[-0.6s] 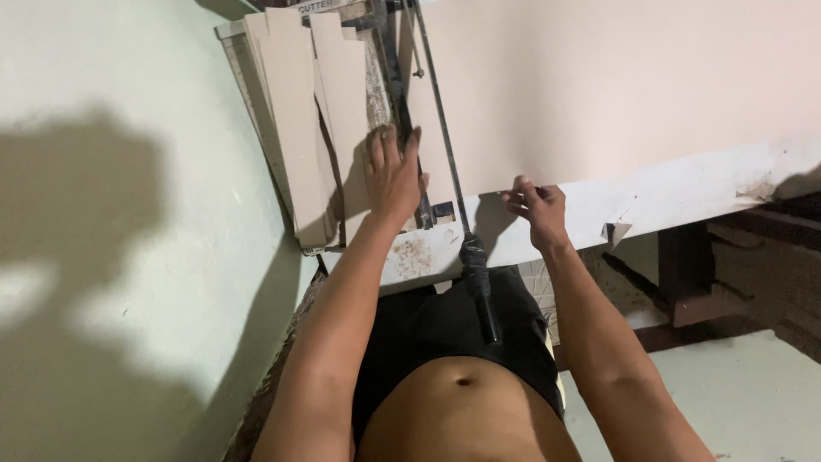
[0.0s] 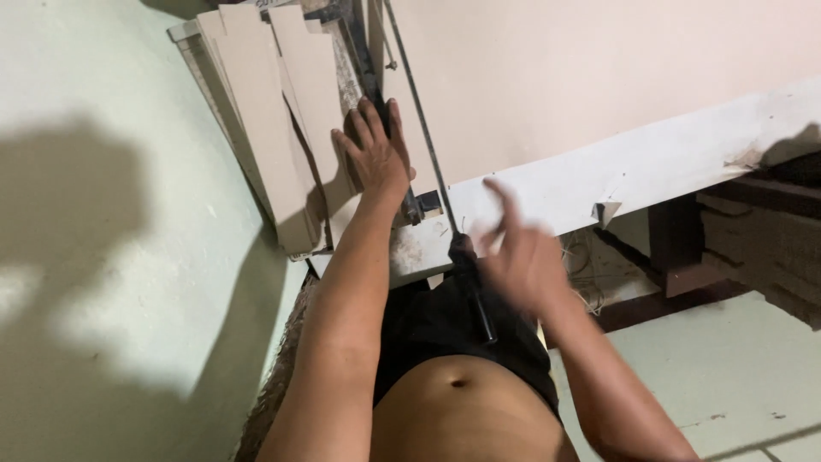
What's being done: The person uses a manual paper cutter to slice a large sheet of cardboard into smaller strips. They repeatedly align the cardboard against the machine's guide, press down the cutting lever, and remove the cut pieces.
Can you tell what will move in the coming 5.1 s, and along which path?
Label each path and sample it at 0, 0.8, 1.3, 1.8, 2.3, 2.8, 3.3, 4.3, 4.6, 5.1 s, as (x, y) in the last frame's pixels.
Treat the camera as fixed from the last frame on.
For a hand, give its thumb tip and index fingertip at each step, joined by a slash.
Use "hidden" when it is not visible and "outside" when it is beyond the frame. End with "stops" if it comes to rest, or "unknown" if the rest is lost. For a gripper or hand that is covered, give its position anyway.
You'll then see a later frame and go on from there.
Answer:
large beige cardboard sheet: (597, 71) (597, 71) (620, 78) (620, 62) (620, 62) (593, 61) (629, 60) (637, 63) (637, 63) (640, 75)
cutter lever with black handle: (439, 177) (439, 177) (439, 177) (439, 177) (436, 168) (434, 169) (434, 169) (428, 160) (434, 165) (434, 165)
beige cardboard strip: hidden (388, 118) (332, 123) (329, 113) (329, 113) hidden hidden hidden hidden hidden
beige cardboard strip: hidden hidden hidden hidden (406, 98) (359, 150) (321, 126) (322, 118) (322, 118) hidden
beige cardboard strip: hidden hidden hidden hidden hidden hidden hidden (394, 95) (401, 108) (325, 123)
left hand: (409, 175)/(390, 104) (411, 208)/(417, 208) (403, 184)/(397, 159) (414, 181)/(392, 116) (417, 173)/(417, 132) (404, 244)/(401, 249) (379, 204)/(385, 185) (414, 185)/(392, 118) (443, 190)/(436, 174) (369, 206)/(381, 194)
right hand: (466, 226)/(483, 190) (512, 183)/(524, 178) (507, 183)/(507, 191) (468, 252)/(482, 198) (457, 290)/(480, 227) (440, 143)/(436, 133) (543, 172)/(549, 187) (449, 264)/(455, 218) (482, 253)/(488, 224) (523, 190)/(527, 200)

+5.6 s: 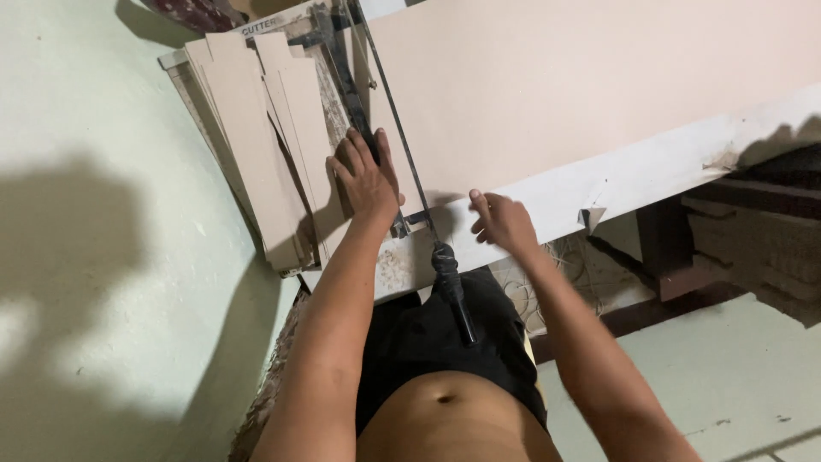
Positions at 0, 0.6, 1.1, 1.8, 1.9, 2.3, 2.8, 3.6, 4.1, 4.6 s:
large beige cardboard sheet: (590, 83) (590, 83) (590, 83) (605, 75) (602, 73) (607, 76) (607, 76) (599, 84) (587, 78) (587, 78)
beige cardboard strip: hidden (381, 118) (387, 132) (313, 137) (313, 137) (313, 137) (313, 137) hidden hidden hidden
beige cardboard strip: hidden hidden hidden hidden hidden hidden (382, 112) (315, 141) stops
left hand: (400, 197)/(378, 133) (400, 199)/(379, 134) (415, 219)/(418, 209) (410, 196)/(382, 145) (412, 200)/(381, 139) (403, 197)/(379, 136) (403, 198)/(385, 139) (361, 224)/(371, 203) (403, 198)/(374, 142) (389, 201)/(392, 134)
right hand: (470, 203)/(471, 212) (443, 274)/(443, 229) (482, 239)/(477, 230) (483, 186)/(479, 196) (482, 183)/(478, 198) (435, 285)/(448, 233) (437, 275)/(446, 228) (497, 204)/(499, 215) (461, 211)/(469, 210) (430, 283)/(447, 234)

